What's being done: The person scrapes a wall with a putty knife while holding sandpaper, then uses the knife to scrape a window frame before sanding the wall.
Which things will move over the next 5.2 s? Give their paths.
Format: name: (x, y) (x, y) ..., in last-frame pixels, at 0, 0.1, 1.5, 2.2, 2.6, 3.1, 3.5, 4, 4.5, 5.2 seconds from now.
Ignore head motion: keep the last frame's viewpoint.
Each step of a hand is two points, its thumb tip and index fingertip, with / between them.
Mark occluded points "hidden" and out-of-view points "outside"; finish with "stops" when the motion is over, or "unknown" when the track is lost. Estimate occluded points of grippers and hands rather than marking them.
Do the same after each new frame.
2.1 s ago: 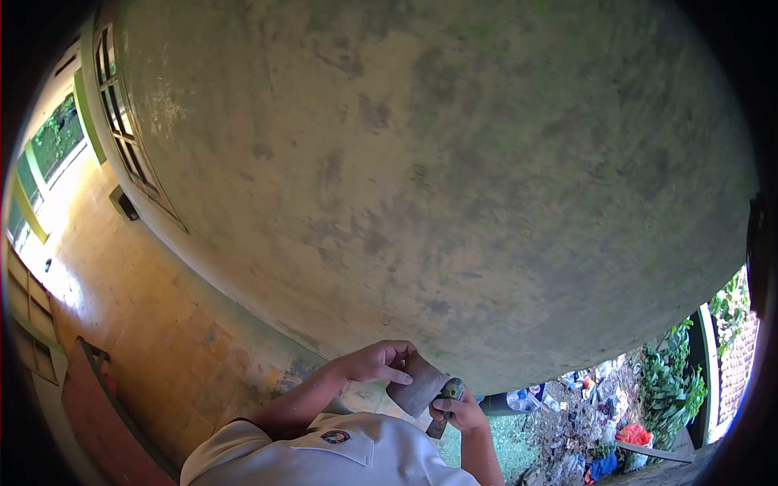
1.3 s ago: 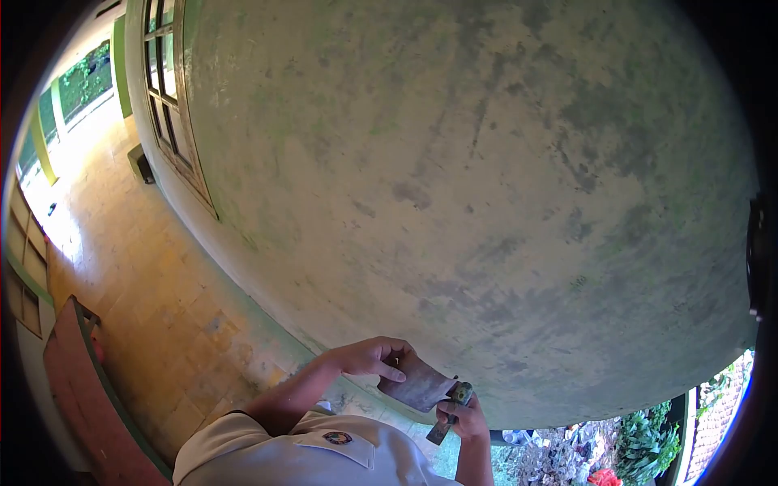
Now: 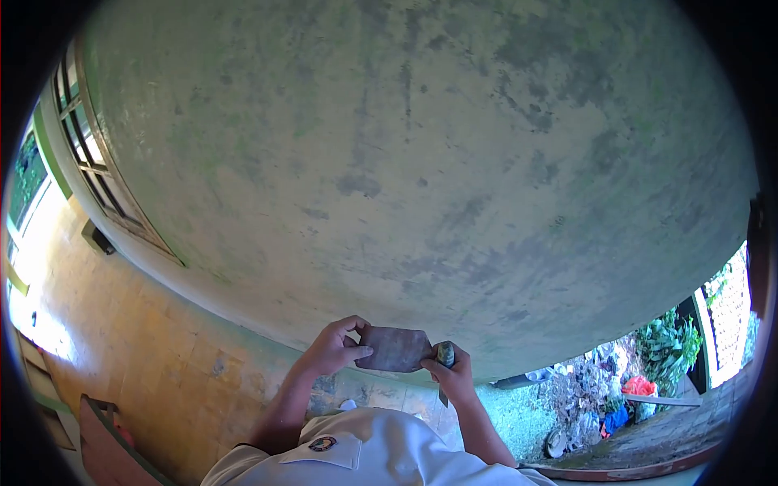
putty knife with green handle: (444, 372) (445, 372) (596, 294) (602, 294) (617, 315) (609, 281) (618, 304) (591, 282) (607, 301) (610, 279)
gray-brown sandpaper piece: (394, 349) (396, 349) (372, 355) (375, 353) (376, 352) (377, 353) (373, 354) stops
left hand: (370, 352)/(370, 335) (371, 351)/(371, 336) (352, 357)/(349, 344) (355, 355)/(354, 342) (357, 355)/(356, 341) (356, 357)/(355, 343) stops
right hand: (424, 362)/(430, 358) (426, 362)/(431, 359) (653, 351)/(629, 333) (656, 344)/(643, 333) (673, 369)/(661, 356) (668, 316)/(657, 319) (680, 350)/(681, 350) (647, 310)/(632, 311) (662, 341)/(651, 331) (671, 307)/(641, 310)

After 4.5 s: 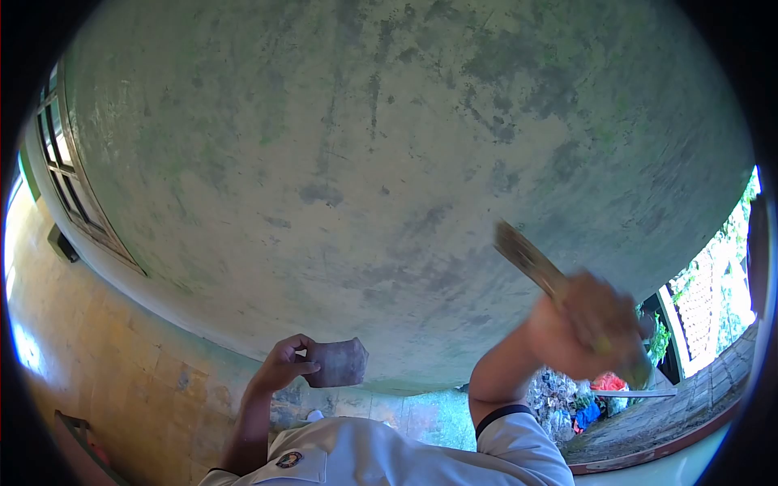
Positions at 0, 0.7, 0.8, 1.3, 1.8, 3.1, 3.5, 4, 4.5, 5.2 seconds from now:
putty knife with green handle: (571, 301) (574, 281) (590, 304) (579, 279) (589, 290) (590, 286) (594, 292) (592, 324) (611, 328) (576, 295)
gray-brown sandpaper piece: (336, 362) (336, 366) (337, 366) (336, 364) (336, 363) (329, 365) (328, 368) (322, 379) (346, 389) (343, 412)
left hand: (317, 368)/(315, 353) (317, 369)/(315, 356) (318, 370)/(316, 356) (316, 367)/(316, 354) (317, 367)/(315, 354) (311, 367)/(309, 356) (310, 370)/(309, 357) (304, 379)/(302, 367) (327, 393)/(323, 378) (329, 420)/(321, 403)
right hand: (629, 336)/(617, 327) (636, 304)/(606, 308) (653, 350)/(630, 346) (643, 308)/(613, 309) (643, 322)/(631, 311) (642, 303)/(620, 303) (643, 335)/(631, 329) (633, 367)/(613, 352) (629, 351)/(620, 346) (581, 284)/(576, 287)

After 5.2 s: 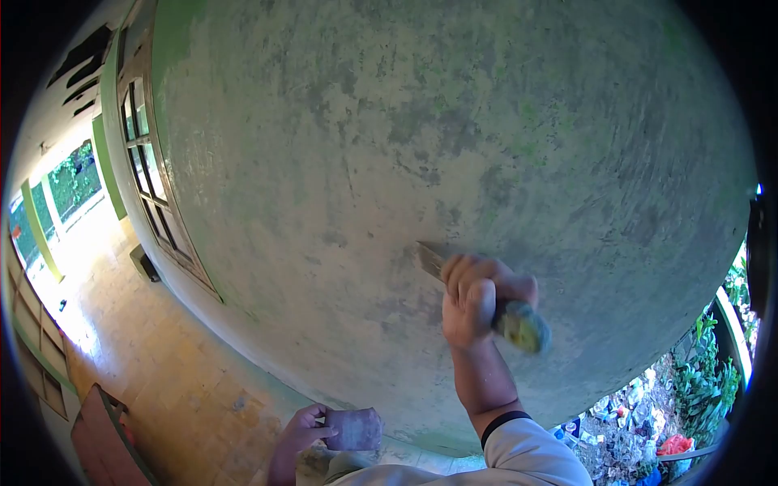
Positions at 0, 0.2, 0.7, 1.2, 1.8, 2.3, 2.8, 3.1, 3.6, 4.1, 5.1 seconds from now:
putty knife with green handle: (480, 294) (481, 308) (445, 281) (473, 295) (456, 265) (367, 367) (358, 411) (337, 423) (226, 417) (181, 399) (180, 296)
gray-brown sandpaper piece: (351, 429) (343, 422) (332, 366) (336, 343) (321, 333) (326, 369) (329, 407) (302, 423) (198, 418) (158, 406) (162, 305)
left hand: (336, 432)/(334, 417) (327, 423)/(325, 409) (317, 367)/(317, 355) (318, 338)/(322, 325) (313, 341)/(320, 329) (319, 370)/(327, 358) (326, 408)/(328, 397) (291, 422)/(290, 414) (191, 420)/(188, 410) (149, 412)/(147, 404) (152, 310)/(150, 305)
right hand: (474, 280)/(489, 289) (494, 342)/(498, 330) (461, 320)/(465, 314) (515, 346)/(485, 325) (487, 324)/(474, 296) (350, 367)/(355, 364) (343, 412)/(343, 406) (328, 426)/(318, 415) (215, 422)/(212, 413) (171, 407)/(170, 400) (173, 306)/(172, 299)

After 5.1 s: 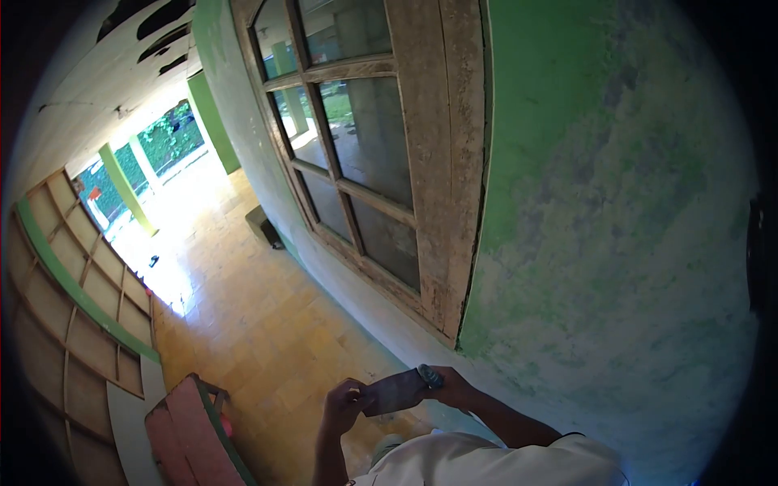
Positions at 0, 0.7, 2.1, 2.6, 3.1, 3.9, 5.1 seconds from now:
putty knife with green handle: (432, 378) (451, 320) (556, 202) (590, 168) (649, 237) (613, 177) (599, 174)
gray-brown sandpaper piece: (394, 392) (411, 315) (397, 252) (397, 254) (397, 256) (392, 258) (387, 259)
left hand: (372, 400)/(366, 393) (396, 307)/(395, 300) (396, 242)/(396, 247) (395, 241)/(397, 249) (395, 244)/(394, 252) (394, 246)/(389, 254) (390, 245)/(386, 253)
right hand: (419, 396)/(414, 381) (433, 324)/(442, 318) (553, 293)/(564, 247) (660, 180)/(617, 185) (722, 334)/(677, 321) (701, 198)/(646, 202) (677, 210)/(632, 212)

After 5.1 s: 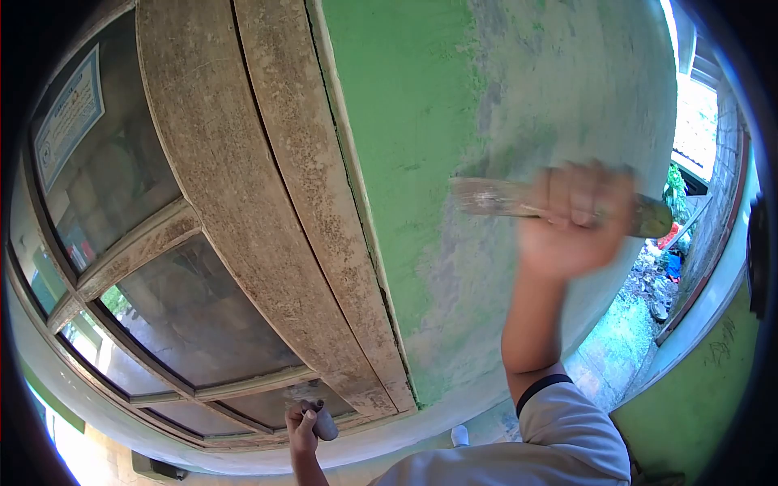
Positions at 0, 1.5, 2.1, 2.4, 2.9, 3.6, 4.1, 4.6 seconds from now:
putty knife with green handle: (562, 204) (576, 183) (605, 146) (553, 110) (576, 59) outside outside outside
gray-brown sandpaper piece: (322, 422) (324, 426) (322, 430) (319, 431) (316, 437) (312, 440) (307, 448) (329, 453)
left hand: (311, 410)/(312, 418) (311, 415)/(312, 422) (309, 421)/(310, 423) (305, 421)/(307, 424) (297, 425)/(296, 424) (294, 427)/(297, 431) (294, 438)/(297, 446) (318, 442)/(320, 446)
right hand: (646, 198)/(624, 219) (641, 163)/(623, 181) (674, 129)/(654, 145) (623, 78)/(602, 93) (640, 27)/(621, 49) unknown

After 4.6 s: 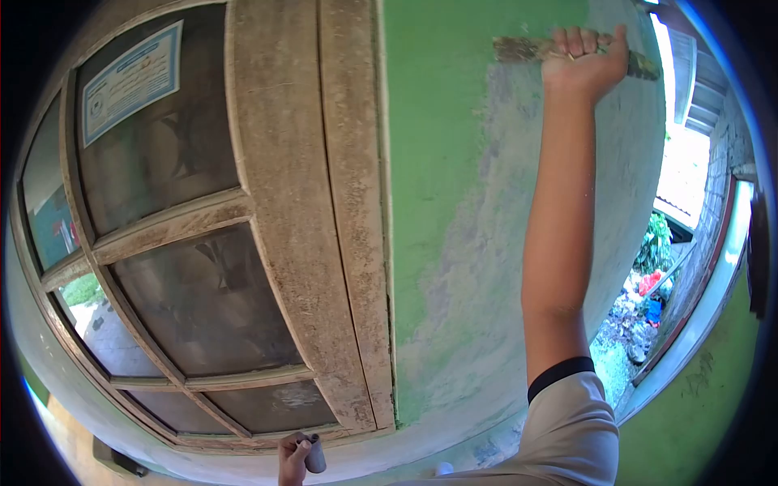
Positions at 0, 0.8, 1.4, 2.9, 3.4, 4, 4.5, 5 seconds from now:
putty knife with green handle: (576, 53) (539, 432) (602, 377) (563, 419) (541, 414) (509, 396) (508, 384) (508, 382)
gray-brown sandpaper piece: (314, 453) (475, 425) (532, 412) (521, 418) (485, 410) (438, 381) stops
left hand: (305, 442)/(305, 447) (475, 423)/(468, 424) (535, 418)/(533, 416) (522, 426)/(517, 427) (493, 406)/(485, 407) (449, 383)/(431, 390) (445, 388)/(425, 396) (445, 387)/(426, 394)
right hand: (619, 32)/(602, 45) (534, 439)/(539, 437) (613, 390)/(608, 380) (560, 414)/(558, 422) (536, 405)/(534, 415) (505, 392)/(506, 405) (502, 382)/(505, 394) (503, 377)/(505, 391)

